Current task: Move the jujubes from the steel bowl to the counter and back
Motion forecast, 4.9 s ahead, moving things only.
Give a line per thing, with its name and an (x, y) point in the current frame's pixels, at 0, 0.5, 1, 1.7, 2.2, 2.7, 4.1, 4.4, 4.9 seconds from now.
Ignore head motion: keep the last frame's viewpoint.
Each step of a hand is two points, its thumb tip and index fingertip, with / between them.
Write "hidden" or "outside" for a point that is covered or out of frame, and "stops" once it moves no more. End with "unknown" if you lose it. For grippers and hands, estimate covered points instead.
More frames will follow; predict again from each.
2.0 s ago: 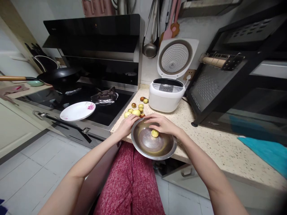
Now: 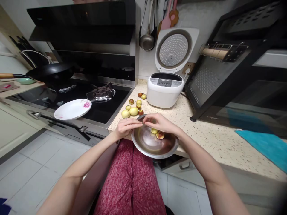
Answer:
red jujube with a yellow end: (141, 112) (141, 112) hidden hidden (139, 116) (142, 119) (146, 129) (145, 132) (141, 130)
left hand: (135, 127)/(143, 125) (137, 117)/(142, 112) (141, 116)/(145, 113) (141, 118)/(143, 115) (138, 118)/(142, 112) (138, 121)/(143, 117) (129, 106)/(130, 104) (127, 105)/(129, 103) (130, 97)/(133, 94)
right hand: (145, 124)/(143, 125) (147, 128)/(146, 129) (147, 129)/(146, 130) (150, 132)/(140, 129) (145, 125)/(140, 123) (143, 122)/(139, 116) (148, 132)/(142, 131) (144, 133)/(141, 129) (143, 128)/(141, 126)

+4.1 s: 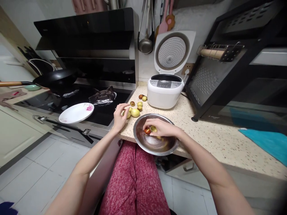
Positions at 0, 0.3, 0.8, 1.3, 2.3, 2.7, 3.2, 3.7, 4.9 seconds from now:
steel bowl: (156, 135) (156, 135) (156, 135) (156, 135) (156, 135) (156, 135) (156, 135) (147, 131) (145, 132)
yellow-green jujube: (144, 99) (144, 99) (144, 99) (145, 98) (136, 98) (138, 110) (140, 114) (141, 123) (140, 127)
left hand: (130, 108)/(131, 106) (128, 107)/(130, 105) (131, 99)/(133, 97) (145, 100)/(147, 97) (137, 101)/(137, 95) (137, 113)/(141, 107) (139, 118)/(143, 115) (131, 119)/(136, 123) (131, 120)/(133, 125)
right hand: (149, 133)/(143, 132) (146, 134)/(142, 130) (144, 129)/(143, 127) (145, 127)/(143, 127) (141, 115)/(139, 117) (141, 114)/(140, 110) (140, 118)/(139, 112) (144, 128)/(139, 122) (147, 109)/(145, 110)

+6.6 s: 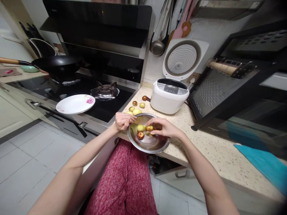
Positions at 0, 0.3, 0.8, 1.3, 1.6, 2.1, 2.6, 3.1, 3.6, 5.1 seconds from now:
yellow jujube with brown speckles: (149, 128) (149, 131) (148, 132) (147, 136) stops
dark red jujube: (144, 98) (144, 98) (144, 98) (144, 98) (144, 98) (144, 98) (143, 98) (149, 105) (154, 120) (151, 129)
left hand: (129, 119)/(134, 124) (129, 118)/(134, 124) (129, 118)/(134, 124) (130, 118)/(133, 124) (131, 119)/(133, 124) (133, 119)/(134, 124) (133, 119)/(133, 124) (132, 119)/(133, 124) (130, 118)/(133, 124) (128, 112)/(136, 115)
right hand: (149, 133)/(146, 127) (149, 135)/(146, 131) (149, 134)/(145, 132) (150, 122)/(150, 123) (153, 113)/(151, 114) (142, 100)/(141, 99) (142, 99)/(142, 98) (149, 108)/(145, 104) (155, 124)/(152, 120) (153, 117)/(151, 118)

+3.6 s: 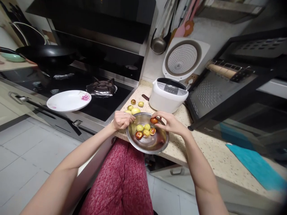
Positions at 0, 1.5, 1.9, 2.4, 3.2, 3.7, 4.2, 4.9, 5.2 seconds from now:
dark red jujube: (154, 121) (151, 130) (151, 130) (151, 130) (151, 130) hidden hidden hidden hidden
small yellow jujube: (141, 104) (141, 104) (141, 104) (141, 105) (150, 125) (149, 130) (148, 132) stops
left hand: (130, 118)/(132, 124) (128, 112)/(135, 115) (130, 112)/(137, 116) (131, 115)/(135, 121) (130, 116)/(134, 122) (130, 116)/(134, 121) (130, 115)/(134, 122) (130, 106)/(134, 103) (130, 108)/(135, 105)
right hand: (154, 124)/(151, 120) (153, 117)/(150, 118) (146, 105)/(143, 104) (141, 106)/(138, 105) (151, 128)/(147, 125) (150, 134)/(146, 130) (150, 134)/(148, 136) (149, 134)/(147, 134) (149, 134)/(147, 133)

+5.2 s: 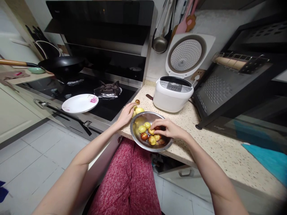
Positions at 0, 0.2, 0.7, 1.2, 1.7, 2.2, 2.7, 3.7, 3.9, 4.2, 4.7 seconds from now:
brown and yellow jujube: (137, 102) (137, 102) (137, 102) (137, 102) (135, 101) (132, 99) (145, 115) (146, 123) stops
left hand: (134, 108)/(139, 105) (133, 105)/(138, 100) (130, 107)/(140, 100) (132, 105)/(140, 102) (134, 105)/(139, 103) (134, 103)/(136, 100) (144, 120)/(146, 113) (134, 104)/(139, 102) (133, 107)/(139, 106) (130, 106)/(136, 105) (135, 111)/(140, 107)
right hand: (153, 133)/(150, 132) (153, 133)/(150, 132) (152, 132)/(150, 132) (152, 133)/(150, 132) (152, 132)/(150, 131) (153, 132)/(150, 131) (153, 132)/(150, 131) (152, 132)/(145, 127) (152, 131)/(147, 128) stops

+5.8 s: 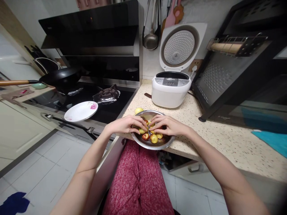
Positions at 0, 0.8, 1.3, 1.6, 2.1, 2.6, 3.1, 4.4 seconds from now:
large pale green jujube: (139, 110) (139, 110) (139, 110) (139, 110) (138, 110) (137, 110) (142, 107) (150, 122)
left hand: (142, 135)/(149, 133) (141, 114)/(146, 113) (139, 110)/(143, 106) (137, 110)/(142, 108) (138, 112)/(142, 109) (138, 114)/(140, 109) (141, 113)/(145, 106) (135, 123)/(140, 114)
right hand: (154, 133)/(149, 133) (153, 130)/(149, 131) (153, 130)/(149, 131) (153, 130)/(149, 132) (153, 131)/(149, 131) (153, 130)/(149, 131) (154, 119)/(150, 114) (154, 128)/(149, 119)

